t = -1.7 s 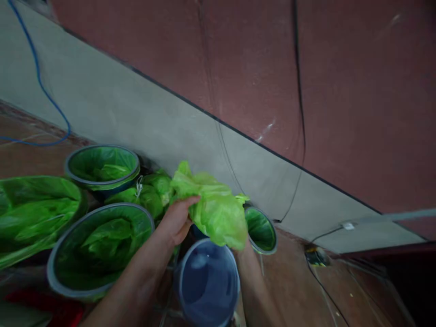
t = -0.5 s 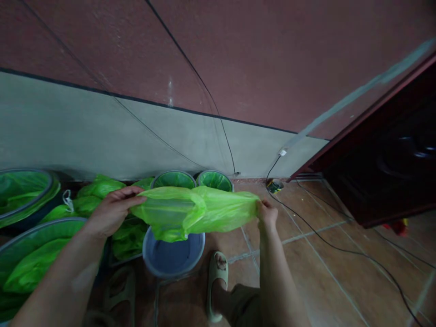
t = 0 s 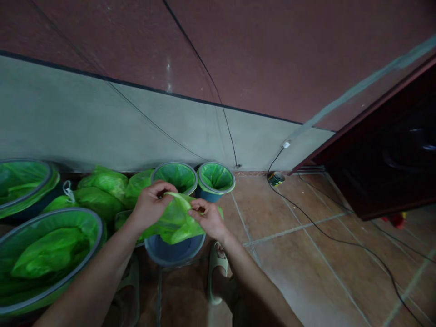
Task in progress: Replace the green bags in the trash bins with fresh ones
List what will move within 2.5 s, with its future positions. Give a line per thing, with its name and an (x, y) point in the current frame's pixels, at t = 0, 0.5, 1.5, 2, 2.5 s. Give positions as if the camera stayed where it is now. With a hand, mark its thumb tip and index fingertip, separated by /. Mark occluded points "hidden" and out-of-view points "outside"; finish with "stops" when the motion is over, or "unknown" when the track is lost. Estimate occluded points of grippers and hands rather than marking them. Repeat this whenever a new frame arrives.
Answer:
green plastic trash bag: (177, 220) (187, 210) (213, 203) (202, 199) (181, 205)
left hand: (174, 194)/(176, 194) (164, 197)/(172, 190) (165, 208)/(175, 189) (128, 177)/(123, 169) (113, 184)/(114, 181)
right hand: (188, 211)/(188, 206) (227, 192)/(222, 191) (274, 195)/(273, 189) (260, 188)/(255, 184) (241, 206)/(235, 208)

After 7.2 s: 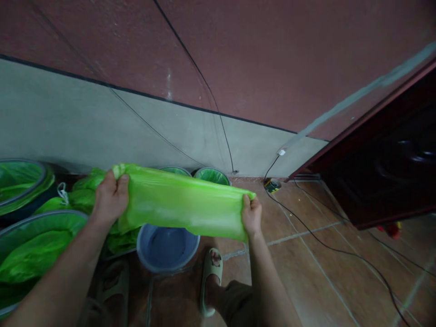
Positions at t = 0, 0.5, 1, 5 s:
green plastic trash bag: (183, 202) (181, 208) (182, 203) (175, 241)
left hand: (127, 177)/(128, 176) (142, 179)/(143, 188) (139, 195)/(140, 180) (171, 227)/(176, 230)
right hand: (246, 195)/(243, 199) (242, 196)/(241, 202) (243, 199)/(240, 198) (182, 229)/(183, 224)

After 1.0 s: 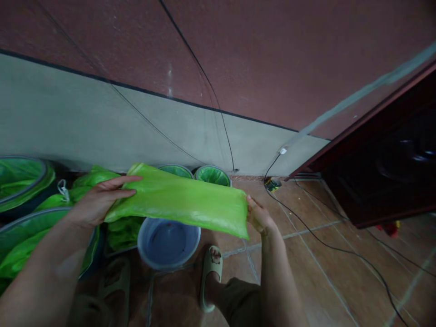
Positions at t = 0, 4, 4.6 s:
green plastic trash bag: (183, 201) (175, 238) (171, 231)
left hand: (140, 192)/(140, 178) (172, 225)/(176, 228) (170, 224)/(169, 205)
right hand: (243, 198)/(241, 196) (182, 226)/(184, 221) (186, 220)/(179, 221)

